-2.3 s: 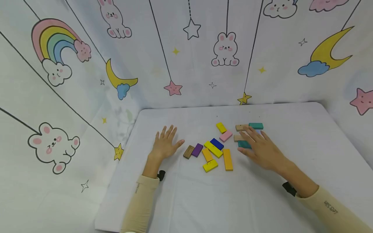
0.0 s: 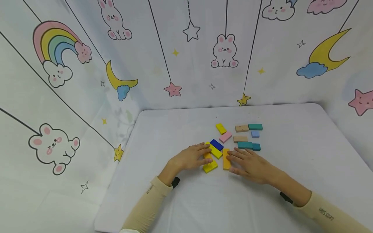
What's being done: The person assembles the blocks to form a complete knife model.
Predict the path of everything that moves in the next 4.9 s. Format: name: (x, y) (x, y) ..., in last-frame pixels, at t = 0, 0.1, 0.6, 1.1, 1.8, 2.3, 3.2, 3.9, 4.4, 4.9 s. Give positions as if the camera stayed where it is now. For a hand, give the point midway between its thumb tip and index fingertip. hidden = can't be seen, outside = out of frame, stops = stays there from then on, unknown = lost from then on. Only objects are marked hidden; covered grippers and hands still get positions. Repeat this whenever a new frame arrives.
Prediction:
long yellow block: (214, 151) (213, 151) (208, 146) (206, 144) (199, 141) (197, 140) (194, 138) (193, 136) stops
long orange block: (227, 159) (226, 158) (225, 157) (222, 155) (220, 152) (219, 150) (216, 146) (215, 140) (214, 138) (213, 136)
dark blue block: (217, 144) (217, 144) (217, 144) (217, 144) (215, 143) (214, 141) (213, 137) (212, 133) (211, 130) (210, 129)
left hand: (212, 156) (212, 156) (209, 151) (207, 150) (202, 148) unknown
right hand: (230, 164) (230, 164) (228, 165) (224, 166) (223, 163) (221, 161) (218, 157) (216, 151) (214, 148) (213, 146)

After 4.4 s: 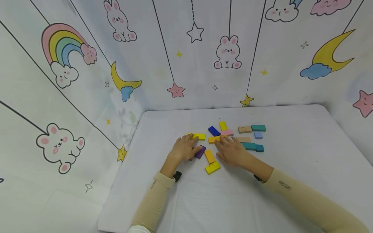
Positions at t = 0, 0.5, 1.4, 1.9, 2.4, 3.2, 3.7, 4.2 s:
long orange block: (217, 139) (216, 137) (214, 134) stops
right hand: (217, 149) (216, 147) (213, 142) (212, 141) (211, 141) (210, 141) (217, 135) (222, 133)

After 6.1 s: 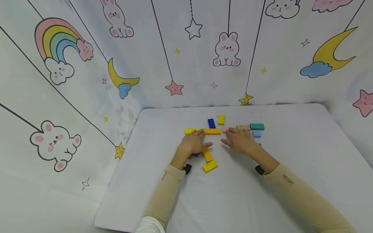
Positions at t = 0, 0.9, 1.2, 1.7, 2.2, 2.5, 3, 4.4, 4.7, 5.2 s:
short yellow block: (221, 119) (221, 119) (221, 119) (221, 119) (221, 119) (221, 119) (221, 119) (227, 120) (229, 120) (233, 121)
right hand: (225, 137) (223, 138) (223, 138) (223, 138) (227, 134) (230, 132) (226, 127) (226, 128) (228, 129) (231, 129)

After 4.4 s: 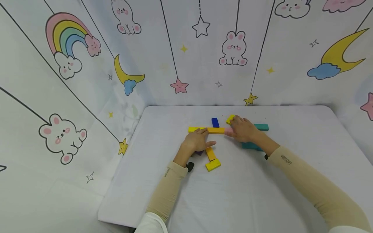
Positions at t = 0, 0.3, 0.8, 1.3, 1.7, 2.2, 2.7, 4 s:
short yellow block: (231, 120) (233, 119) (237, 120) (240, 122) (242, 124) (243, 126) (245, 128) (244, 131)
right hand: (230, 128) (232, 128) (235, 129) (237, 130) (238, 131) (239, 135) (239, 137) (238, 138)

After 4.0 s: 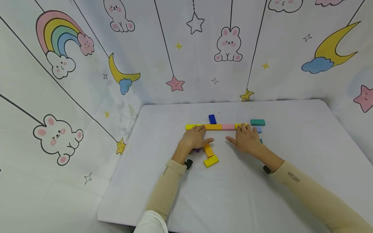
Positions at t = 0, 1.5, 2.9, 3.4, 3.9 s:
dark blue block: (212, 119) (212, 119) (214, 119) (217, 118) (223, 117)
right hand: (235, 134) (227, 129) (215, 124) (217, 123) (220, 122)

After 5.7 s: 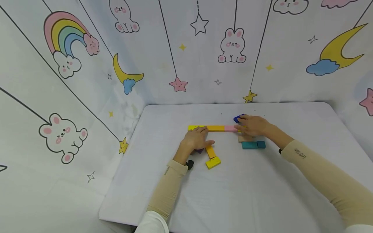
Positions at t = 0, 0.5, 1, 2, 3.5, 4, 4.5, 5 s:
dark blue block: (240, 118) (243, 119) (247, 120) (253, 122) (257, 127) (257, 128) (256, 128) hidden
right hand: (238, 124) (242, 124) (246, 125) (253, 128) (254, 134) stops

